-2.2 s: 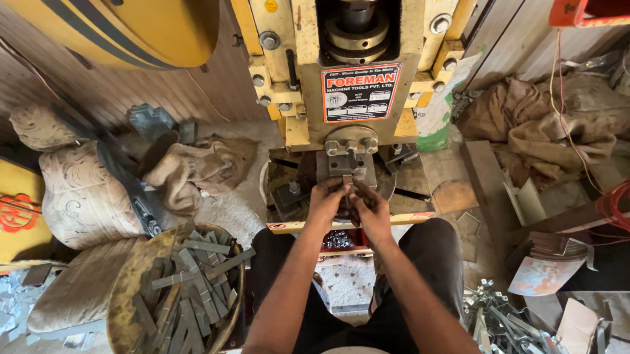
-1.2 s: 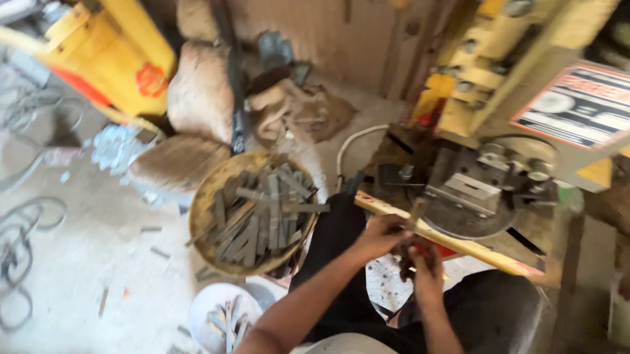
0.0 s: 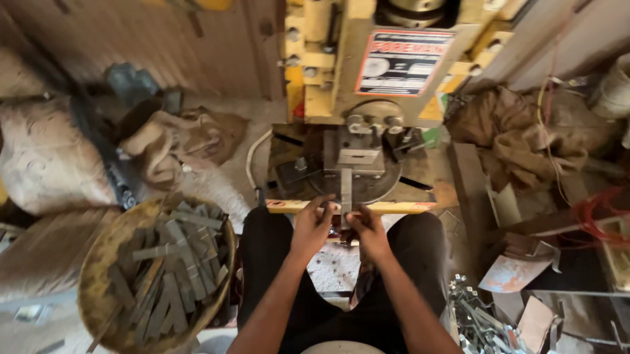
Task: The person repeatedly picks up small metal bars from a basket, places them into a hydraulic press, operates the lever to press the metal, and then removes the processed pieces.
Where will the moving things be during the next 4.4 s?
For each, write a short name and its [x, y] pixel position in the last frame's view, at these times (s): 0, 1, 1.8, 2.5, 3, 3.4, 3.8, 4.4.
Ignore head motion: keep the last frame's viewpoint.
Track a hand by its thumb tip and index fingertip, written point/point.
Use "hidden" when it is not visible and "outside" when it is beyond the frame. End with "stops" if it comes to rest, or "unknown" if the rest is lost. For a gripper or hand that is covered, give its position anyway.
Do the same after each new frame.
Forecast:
flat gray metal bar: [346, 195] [349, 177] [352, 180] [341, 189] [352, 185] [350, 185] [350, 180] [350, 178]
left hand: [333, 208]/[334, 200] [349, 171]/[351, 169] [352, 172]/[352, 169] [314, 193]/[344, 205] [356, 196]/[356, 207] [352, 176]/[349, 172] stops
right hand: [350, 216]/[353, 206] [357, 177]/[359, 165] [358, 179]/[355, 179] [359, 184]/[365, 163] [355, 173]/[359, 173] [362, 187]/[364, 173] [358, 183]/[359, 167] [358, 182]/[359, 169]

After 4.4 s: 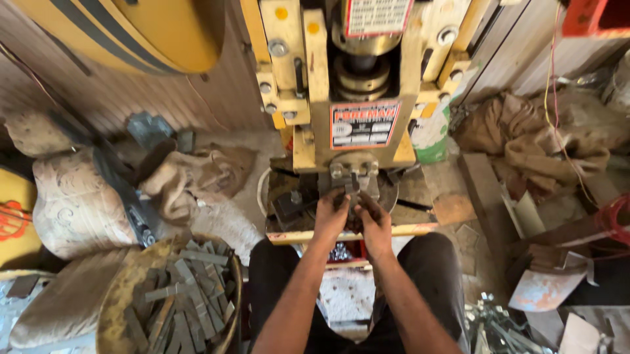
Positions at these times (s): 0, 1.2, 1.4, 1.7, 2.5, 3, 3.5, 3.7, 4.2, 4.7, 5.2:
flat gray metal bar: hidden hidden hidden hidden [349, 221] [357, 215] [353, 211] [350, 204] [351, 203] [351, 203] [371, 232]
left hand: [348, 197]/[348, 193] [182, 345]/[184, 339] [222, 320]/[187, 315] [205, 331]/[180, 328] [341, 207]/[356, 208] [355, 224]/[357, 220] [351, 206]/[352, 206] [348, 197]/[351, 196] [351, 194]/[355, 197] [350, 194]/[353, 196] [325, 210]/[359, 223]
right hand: [358, 207]/[357, 193] [295, 301]/[289, 297] [302, 295]/[297, 292] [317, 283]/[312, 279] [365, 246]/[359, 241] [363, 243]/[364, 230] [359, 224]/[362, 206] [356, 213]/[357, 197] [359, 211]/[358, 195] [357, 209]/[356, 198] [372, 209]/[366, 211]

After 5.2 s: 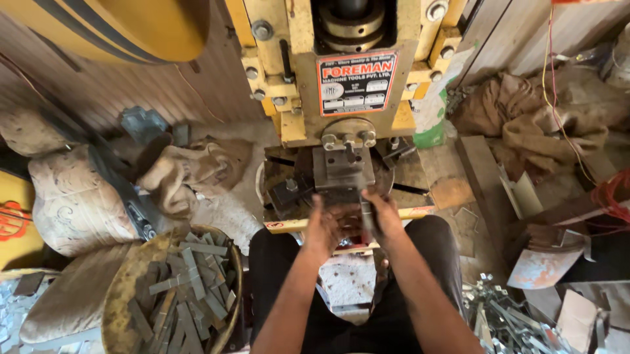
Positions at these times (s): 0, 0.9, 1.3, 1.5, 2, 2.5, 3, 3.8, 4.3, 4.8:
flat gray metal bar: [366, 216] [346, 184] [347, 186] [346, 187] [310, 229] hidden hidden hidden hidden hidden
flat gray metal bar: [194, 273] [194, 273] [194, 273] [194, 273] [194, 273] [194, 273] [189, 268] [350, 202] [350, 198] [349, 192]
left hand: [320, 197]/[355, 208] [344, 183]/[344, 178] [344, 183]/[345, 177] [345, 182]/[345, 176] [306, 227]/[305, 229] [184, 309]/[187, 303] [213, 272]/[211, 274] [351, 216]/[350, 209] [352, 214]/[349, 205] [347, 192]/[345, 184]
right hand: [366, 194]/[361, 196] [352, 190]/[351, 174] [354, 189]/[351, 175] [353, 189]/[350, 178] [320, 250]/[315, 247] [295, 267]/[290, 266] [323, 252]/[318, 249] [358, 227]/[356, 208] [359, 224]/[358, 204] [356, 204]/[356, 185]

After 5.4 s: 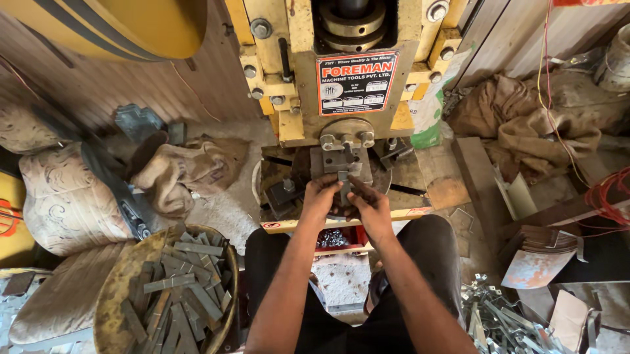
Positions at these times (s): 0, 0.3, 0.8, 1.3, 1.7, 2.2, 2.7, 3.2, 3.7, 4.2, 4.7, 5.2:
flat gray metal bar: [344, 189] [345, 188] [347, 192] [353, 207] [342, 185] [343, 187] [343, 188] [346, 194] hidden hidden hidden hidden
flat gray metal bar: hidden hidden hidden hidden hidden hidden hidden hidden hidden hidden [186, 275] [349, 189]
left hand: [341, 183]/[344, 181] [341, 183]/[345, 179] [344, 187]/[346, 182] [342, 211]/[347, 216] [342, 187]/[342, 185] [341, 187]/[344, 179] [341, 186]/[344, 179] [347, 190]/[348, 189] [198, 308]/[201, 305] [198, 345]/[173, 343] [205, 288]/[200, 284] [351, 208]/[349, 201]
right hand: [349, 195]/[349, 178] [350, 195]/[350, 178] [348, 202]/[347, 198] [348, 190]/[346, 192] [352, 188]/[348, 178] [353, 193]/[349, 177] [353, 193]/[349, 179] [353, 197]/[349, 189] [288, 283]/[283, 281] [288, 291]/[283, 288] [325, 252]/[319, 247] [356, 217]/[359, 196]

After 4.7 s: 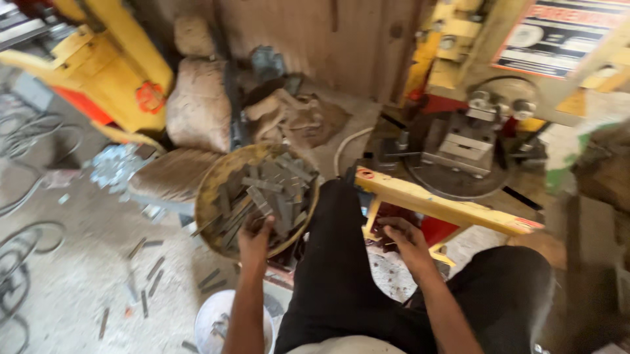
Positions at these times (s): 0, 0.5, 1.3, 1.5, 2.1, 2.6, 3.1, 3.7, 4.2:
flat gray metal bar: [259, 203] [427, 182] [421, 174] [424, 171] [425, 168] [424, 170] [426, 188] [426, 172] [424, 169]
left hand: [269, 219]/[266, 215] [423, 199]/[423, 192] [421, 168]/[422, 165] [424, 164]/[426, 164] [426, 161]/[427, 161] [425, 162]/[426, 163] [392, 170]/[421, 185] [422, 178]/[421, 172] [420, 167]/[421, 162]
right hand: [386, 227]/[379, 222] [424, 210]/[432, 192] [425, 181]/[432, 166] [427, 179]/[433, 165] [428, 176]/[434, 162] [429, 176]/[432, 161] [450, 193]/[446, 191] [437, 167]/[431, 168] [427, 176]/[431, 163]

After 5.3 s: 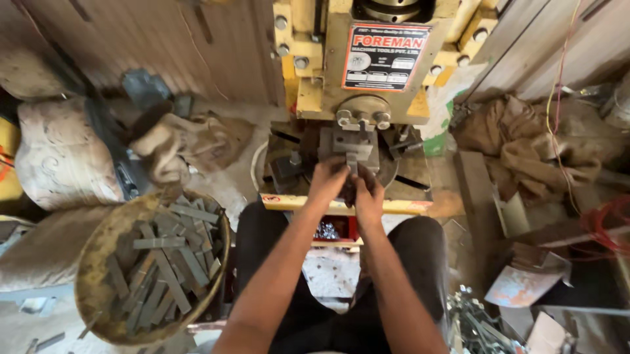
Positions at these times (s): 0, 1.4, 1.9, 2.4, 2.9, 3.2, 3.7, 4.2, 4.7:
flat gray metal bar: [159, 243] [149, 244] [326, 190] [352, 186] [345, 182] [344, 182] [345, 177] [345, 170] [345, 169]
left hand: [348, 169]/[351, 163] [174, 251]/[156, 247] [311, 217]/[310, 210] [344, 221]/[340, 198] [339, 195]/[340, 187] [342, 186]/[342, 185] [341, 179]/[344, 176] [342, 169]/[348, 168] [342, 168]/[347, 168]
right hand: [356, 177]/[354, 164] [309, 231]/[303, 227] [328, 218]/[323, 205] [343, 207]/[337, 206] [352, 204]/[347, 201] [351, 202]/[350, 203] [350, 186]/[353, 173] [350, 179]/[350, 166] [351, 178]/[351, 166]

